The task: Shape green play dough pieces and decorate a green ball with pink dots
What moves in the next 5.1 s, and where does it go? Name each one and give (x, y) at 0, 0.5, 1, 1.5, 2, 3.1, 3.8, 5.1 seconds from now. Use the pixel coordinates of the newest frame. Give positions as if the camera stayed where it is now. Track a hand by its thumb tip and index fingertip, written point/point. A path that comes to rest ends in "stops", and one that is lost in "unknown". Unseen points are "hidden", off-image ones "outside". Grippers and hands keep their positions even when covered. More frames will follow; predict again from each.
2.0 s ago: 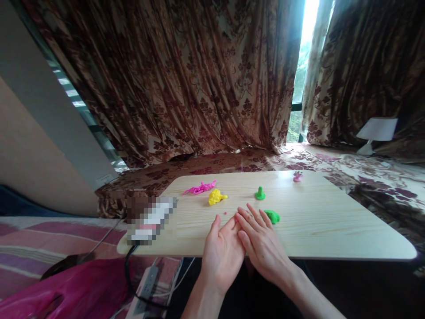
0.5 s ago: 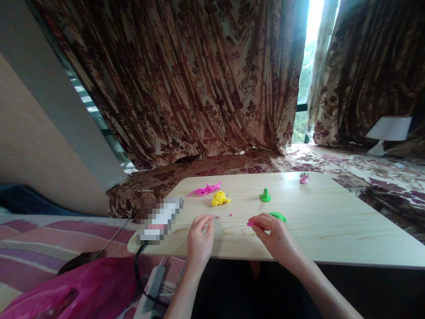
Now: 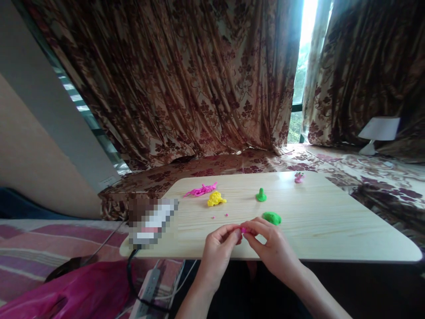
small pink dough piece: (243, 229) (243, 231) (244, 228) (247, 228) (243, 215) stops
left hand: (242, 231)/(244, 225) (241, 230)/(246, 239) (243, 229)/(244, 232) (244, 229)/(245, 232) (244, 213)/(246, 209) (246, 229)/(252, 232) (245, 229)/(250, 236) (243, 228)/(250, 233)
right hand: (248, 233)/(241, 233) (248, 232)/(244, 240) (254, 222)/(250, 225) (256, 218)/(253, 221) (265, 217)/(262, 221) (254, 231)/(247, 229) (252, 233)/(245, 232) (251, 231)/(243, 227)

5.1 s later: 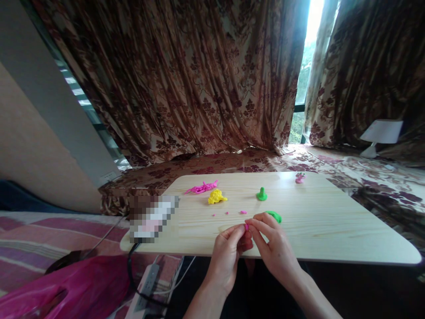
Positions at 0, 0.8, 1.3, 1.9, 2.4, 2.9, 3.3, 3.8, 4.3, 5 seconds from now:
left hand: (244, 226)/(251, 231) (246, 227)/(250, 232) (247, 231)/(251, 238) (246, 226)/(250, 227) (248, 226)/(253, 229) (247, 227)/(252, 235) (245, 225)/(248, 227) (244, 223)/(245, 223) stops
right hand: (253, 229)/(244, 225) (252, 228)/(244, 227) (254, 232)/(250, 236) (254, 222)/(251, 227) (256, 221)/(252, 223) (253, 229)/(250, 235) (254, 218)/(251, 224) (252, 220)/(249, 222) (253, 221)/(252, 218) (255, 221)/(254, 221)

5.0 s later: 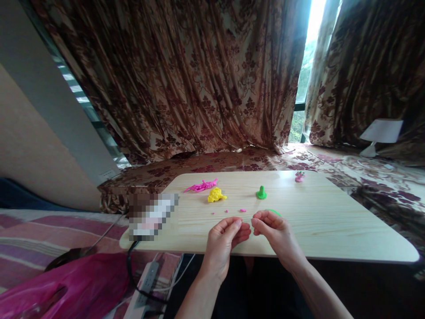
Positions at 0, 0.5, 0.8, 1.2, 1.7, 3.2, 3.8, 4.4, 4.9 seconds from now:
left hand: (241, 222)/(242, 221) (245, 226)/(247, 225) (247, 226)/(251, 224) (250, 225)/(249, 224) (241, 219)/(245, 218) (229, 216)/(233, 219) (226, 217)/(226, 218) (227, 218)/(227, 219) (229, 217)/(229, 216)
right hand: (253, 219)/(253, 220) (252, 221)/(251, 220) (250, 225)/(245, 223) (253, 221)/(251, 218) (253, 218)/(250, 223) (240, 259)/(220, 235) (242, 268)/(221, 240) (246, 275)/(225, 242) (251, 266)/(230, 237)

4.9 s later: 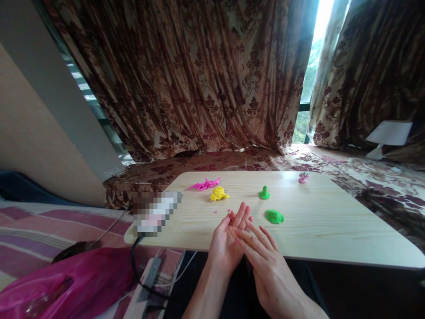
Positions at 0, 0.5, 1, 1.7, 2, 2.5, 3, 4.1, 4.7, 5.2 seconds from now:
small pink dough piece: (246, 210) (246, 210) (246, 210) (246, 210) (246, 210) (251, 216) (256, 222) (253, 216) (242, 210) (229, 206)
tiny pink dough ball: hidden (235, 239) hidden hidden hidden (241, 196) stops
left hand: (233, 216)/(233, 215) (237, 219)/(245, 209) (231, 216)/(246, 209) (216, 200)/(225, 196) (216, 199)/(224, 197) (261, 228)/(263, 220) (255, 220)/(261, 216) (251, 216)/(254, 224) (241, 209)/(245, 213) (231, 206)/(233, 205)
right hand: (255, 266)/(234, 236) (250, 239)/(233, 223) (256, 252)/(233, 228) (248, 237)/(236, 226) (249, 210)/(245, 209) (270, 194)/(268, 195) (260, 221)/(256, 219) (257, 216)/(251, 216) (255, 218)/(251, 221) (246, 256)/(227, 229)

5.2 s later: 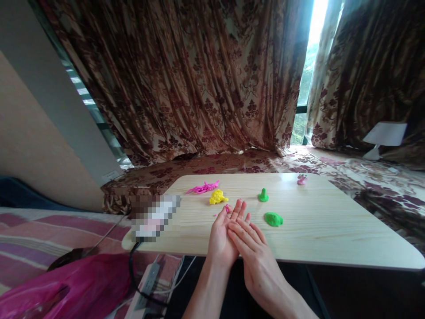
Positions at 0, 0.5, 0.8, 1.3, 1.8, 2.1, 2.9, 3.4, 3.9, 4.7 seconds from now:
small pink dough piece: (227, 209) (220, 207) (216, 207) (226, 210) (219, 207) (220, 206) (225, 214) (242, 219) (245, 222) hidden
left hand: (229, 209)/(231, 209) (224, 209)/(225, 207) (221, 208)/(222, 209) (226, 209)/(227, 210) (224, 208)/(226, 209) (224, 206)/(225, 207) (226, 210)/(226, 210) (243, 219)/(243, 219) (245, 220)/(249, 224) (247, 223)/(251, 227)
right hand: (245, 260)/(225, 233) (245, 267)/(225, 235) (243, 267)/(223, 234) (241, 258)/(224, 227) (242, 259)/(222, 229) (248, 248)/(225, 225) (252, 207)/(243, 208) (248, 220)/(239, 217) (251, 220)/(247, 224) (252, 224)/(250, 229)

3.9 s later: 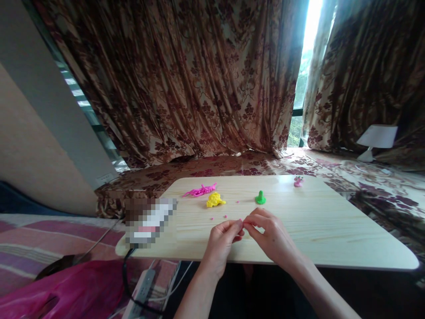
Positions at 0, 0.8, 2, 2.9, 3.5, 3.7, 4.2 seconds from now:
small pink dough piece: (242, 225) hidden (235, 235) (245, 227) (234, 219) (227, 214) (220, 210)
left hand: (242, 223)/(246, 228) (244, 227)/(248, 231) (232, 214)/(235, 217) (244, 222)/(248, 229) (233, 215)/(234, 217) (227, 212)/(227, 214) (221, 210)/(220, 211)
right hand: (248, 224)/(244, 228) (249, 227)/(247, 233) (237, 236)/(231, 238) (250, 224)/(244, 227) (243, 233)/(238, 236) (234, 251)/(223, 251) (240, 266)/(218, 239)

